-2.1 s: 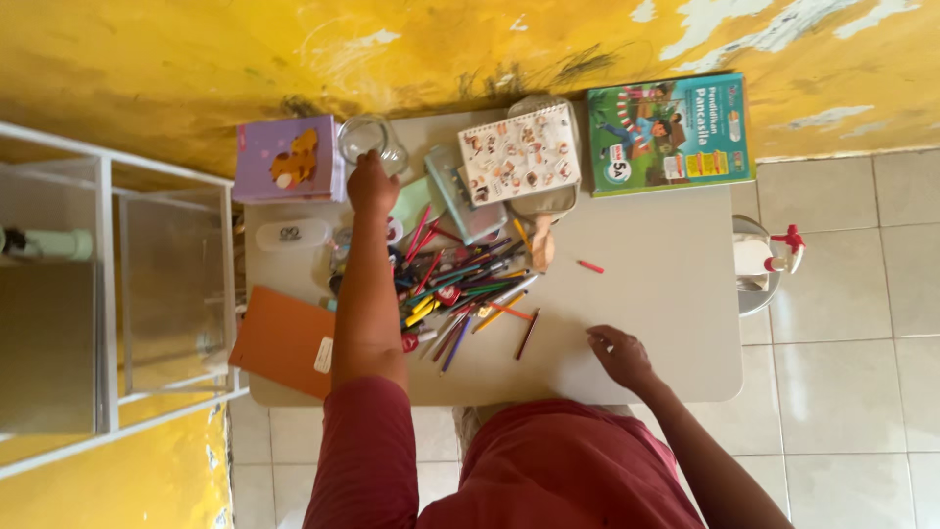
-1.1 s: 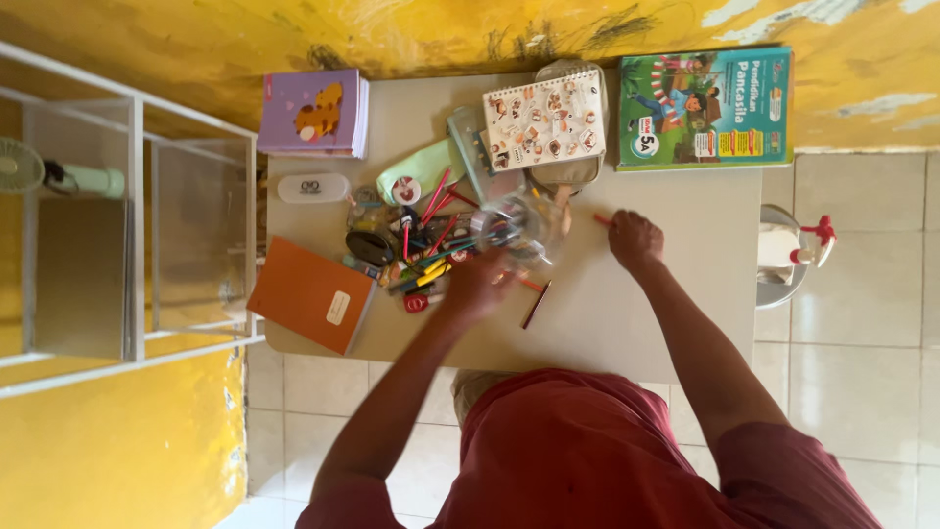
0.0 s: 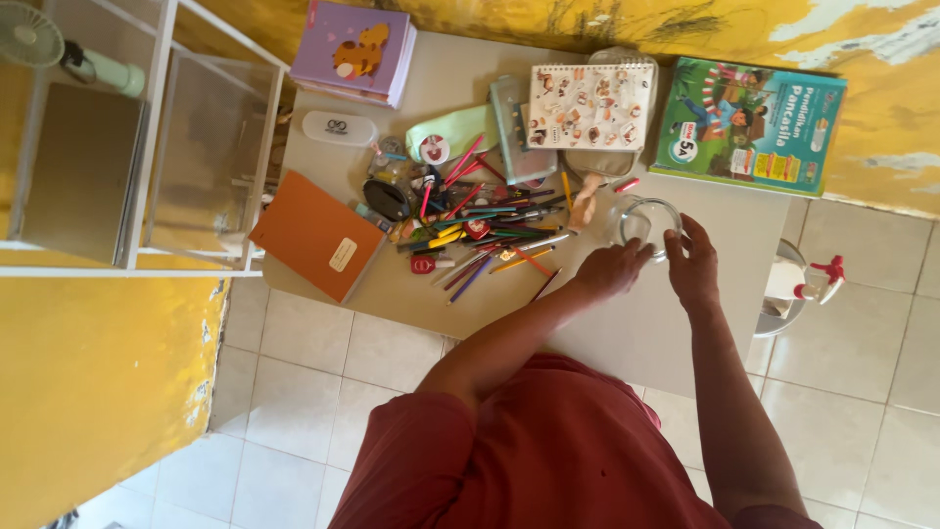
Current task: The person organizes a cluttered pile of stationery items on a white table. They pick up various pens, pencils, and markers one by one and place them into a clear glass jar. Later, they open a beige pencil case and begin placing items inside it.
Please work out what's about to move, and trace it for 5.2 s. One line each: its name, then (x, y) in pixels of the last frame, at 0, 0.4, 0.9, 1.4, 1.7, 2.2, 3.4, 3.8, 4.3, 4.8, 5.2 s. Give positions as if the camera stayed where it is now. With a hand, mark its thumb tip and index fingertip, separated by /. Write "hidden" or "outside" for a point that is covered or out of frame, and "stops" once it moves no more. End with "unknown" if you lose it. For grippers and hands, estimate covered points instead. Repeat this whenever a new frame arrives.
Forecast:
clear glass jar: (643, 228) (624, 224) stops
clear plastic ruler: hidden hidden hidden hidden hidden (455, 173) (515, 214) (506, 211) (504, 214) (475, 209) (615, 199)
pink ruler in black-topped sleeve: hidden hidden hidden hidden hidden hidden (467, 173) (502, 175) (494, 161) (468, 170) (448, 209)
left hand: (635, 270)/(647, 247) (507, 297)/(507, 287) (410, 291)/(408, 280) (395, 292)/(392, 282) (396, 288)/(393, 280) (398, 290)/(394, 283) (453, 195)/(450, 189) (477, 174)/(480, 171) (477, 166)/(476, 163) (473, 188)/(472, 194) (449, 206)/(442, 223)
right hand: (669, 233)/(681, 216) (634, 256)/(640, 244) (483, 214)/(480, 206) (475, 195)/(485, 176) (481, 195)/(482, 177) (481, 181)/(484, 170) (534, 232)/(543, 217) (520, 249)/(526, 232) (517, 216)/(523, 205) (485, 182)/(486, 181) (651, 199)/(669, 159)

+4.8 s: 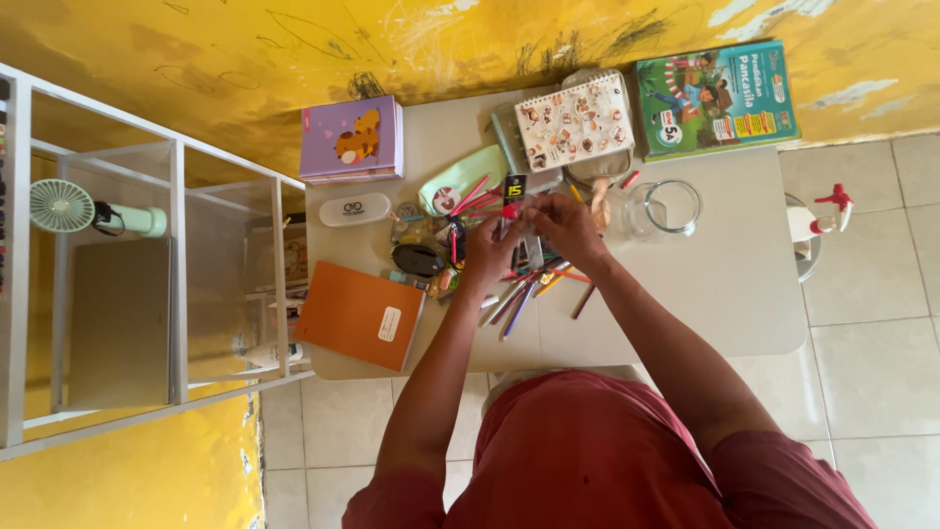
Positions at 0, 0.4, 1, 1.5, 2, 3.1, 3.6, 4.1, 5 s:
clear plastic ruler: (530, 240) (661, 189) (656, 205) (656, 205) (656, 205) hidden hidden hidden hidden
pink ruler in black-topped sleeve: (510, 209) (496, 250) (503, 259) (517, 252) (617, 250) (673, 198) stops
left hand: (522, 222)/(519, 229) (497, 247)/(493, 265) (505, 254)/(508, 262) (519, 250)/(525, 250) (615, 252)/(622, 257) (574, 272)/(569, 264) (497, 226)/(492, 221) (496, 215)/(499, 212) (503, 196)/(500, 193)
right hand: (531, 213)/(529, 213) (690, 180)/(695, 141) (668, 187)/(665, 187) (666, 194)/(672, 167) (616, 246)/(619, 243) (675, 196)/(683, 178) (673, 212)/(702, 165) (700, 250)/(738, 210) (616, 258)/(622, 238)

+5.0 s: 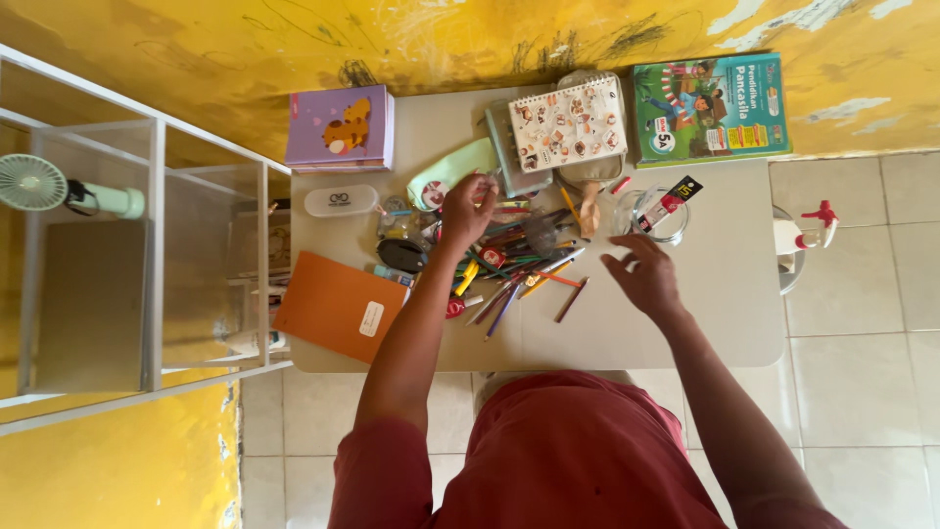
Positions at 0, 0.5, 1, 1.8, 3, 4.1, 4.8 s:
clear plastic ruler: (483, 193) (556, 236) (690, 199) (652, 194) (652, 194) hidden hidden
clear ruler with dark markings: hidden hidden hidden (506, 212) (555, 216) (658, 198) (656, 193)
left hand: (496, 190)/(493, 187) (554, 247)/(554, 241) (503, 216)/(496, 215) (504, 223)/(500, 211) (544, 232)/(543, 227) (499, 218)/(496, 203) (493, 220)/(494, 203)
right hand: (605, 259)/(612, 240) (575, 245)/(574, 236) (725, 194)/(726, 190) (671, 204)/(688, 182) (581, 222)/(577, 211) (675, 176)/(673, 170) (670, 207)/(683, 182)

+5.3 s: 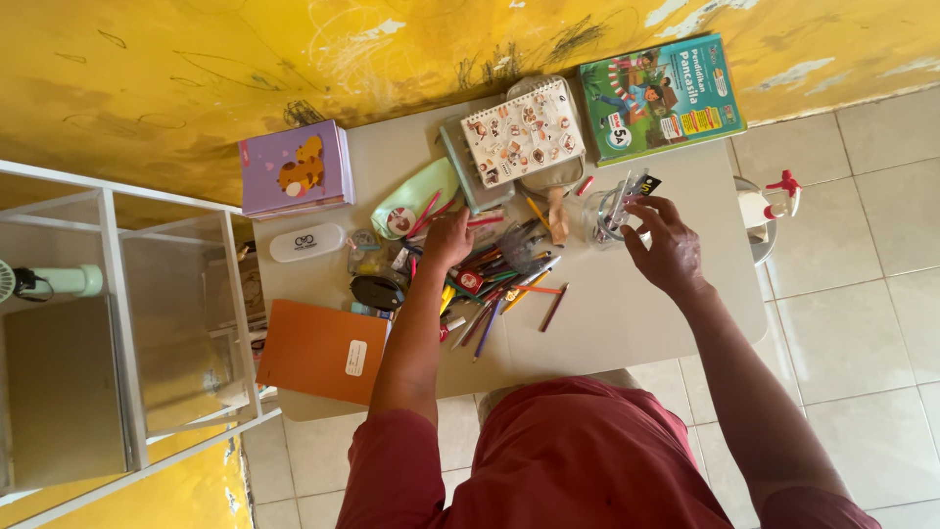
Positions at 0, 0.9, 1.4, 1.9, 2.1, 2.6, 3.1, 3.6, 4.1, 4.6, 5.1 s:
light pink patterned ruler: (477, 235) (551, 246) (655, 195) (630, 198) stops
yellow-green patterned ruler: (472, 218) (472, 218) (472, 218) (472, 218) (472, 218) (472, 218) (472, 218) (472, 218) (460, 221) (563, 196) (640, 205)
left hand: (469, 229)/(464, 220) (551, 251)/(549, 252) (478, 254)/(476, 255) (473, 247)/(464, 239) (477, 241)/(469, 235) (477, 237)/(476, 224) (482, 234)/(485, 226) (453, 243)/(443, 235) (446, 250)/(437, 242) (456, 248)/(443, 240) (472, 244)/(462, 229)
right hand: (623, 231)/(627, 209) (577, 237)/(576, 223) (694, 176)/(695, 169) (672, 196)/(680, 166) (676, 209)/(689, 181) (655, 246)/(662, 223) (593, 269)/(595, 249) (499, 227)/(509, 213) (494, 223)/(496, 207) (581, 204)/(575, 191) (662, 197)/(664, 195)

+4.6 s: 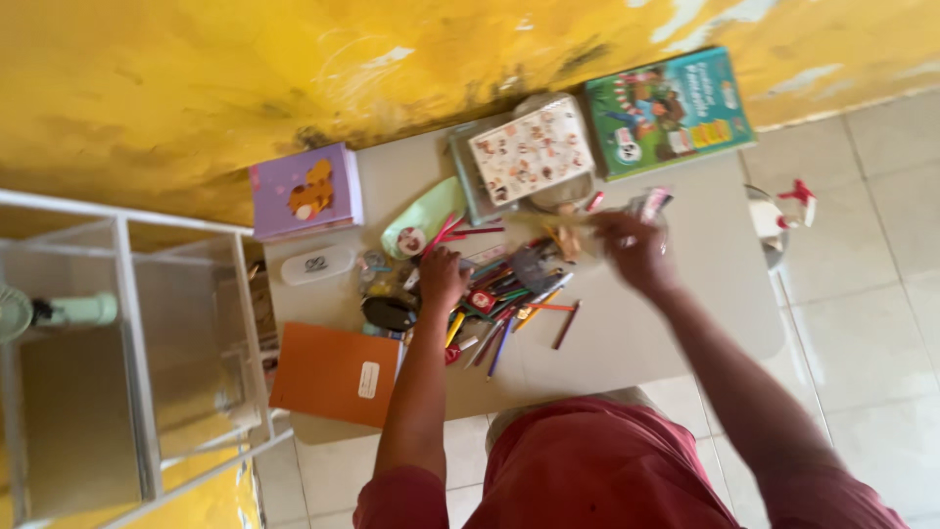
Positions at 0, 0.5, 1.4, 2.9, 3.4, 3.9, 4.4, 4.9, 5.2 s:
yellow-green patterned ruler: (585, 222) (659, 228) (648, 219) stops
long translucent pinkish ruler: (485, 256) (485, 256) (487, 254) (491, 229) (555, 285) (685, 223) (632, 214) stops
left hand: (471, 271)/(458, 263) (487, 266)/(476, 252) (486, 263)/(484, 244) (449, 283)/(435, 270) (501, 301)/(501, 296) (523, 330)/(515, 331) (539, 359)/(530, 358) (538, 345)/(531, 343) (509, 330)/(503, 330)
right hand: (603, 230)/(597, 217) (684, 222)/(685, 219) (606, 287)/(606, 282) (522, 205)/(522, 204) (605, 272)/(603, 269) (746, 229)/(744, 218) (663, 227)/(654, 211) (646, 269)/(641, 262) (527, 286)/(524, 279)

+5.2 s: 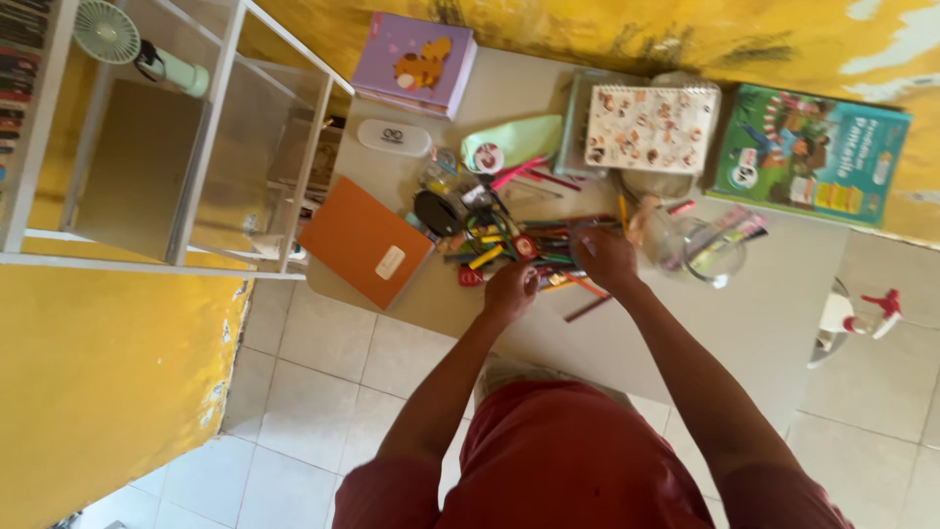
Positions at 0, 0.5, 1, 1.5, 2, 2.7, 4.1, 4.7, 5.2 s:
clear triangular set square: (532, 195) (532, 195) (532, 195) (544, 199) (551, 202) (583, 211) (721, 256) (721, 256) hidden
translucent grey protractor: (583, 241) (583, 241) (583, 241) (583, 241) (583, 241) (583, 241) (602, 244) (596, 250) (647, 277)
left hand: (539, 276)/(533, 275) (485, 276)/(487, 273) (485, 235)/(484, 233) (514, 204)/(511, 208) (523, 213)/(522, 219) (533, 219)/(525, 201) (595, 259)/(585, 230) (601, 241)/(592, 236) (637, 276)/(635, 269)
right hand: (577, 246)/(577, 239) (511, 206)/(531, 172) (517, 205)/(524, 173) (547, 206)/(563, 196) (557, 211)/(584, 204) (606, 212)/(609, 207) (719, 278)/(723, 270) (670, 314)/(673, 306) (679, 277)/(679, 270)

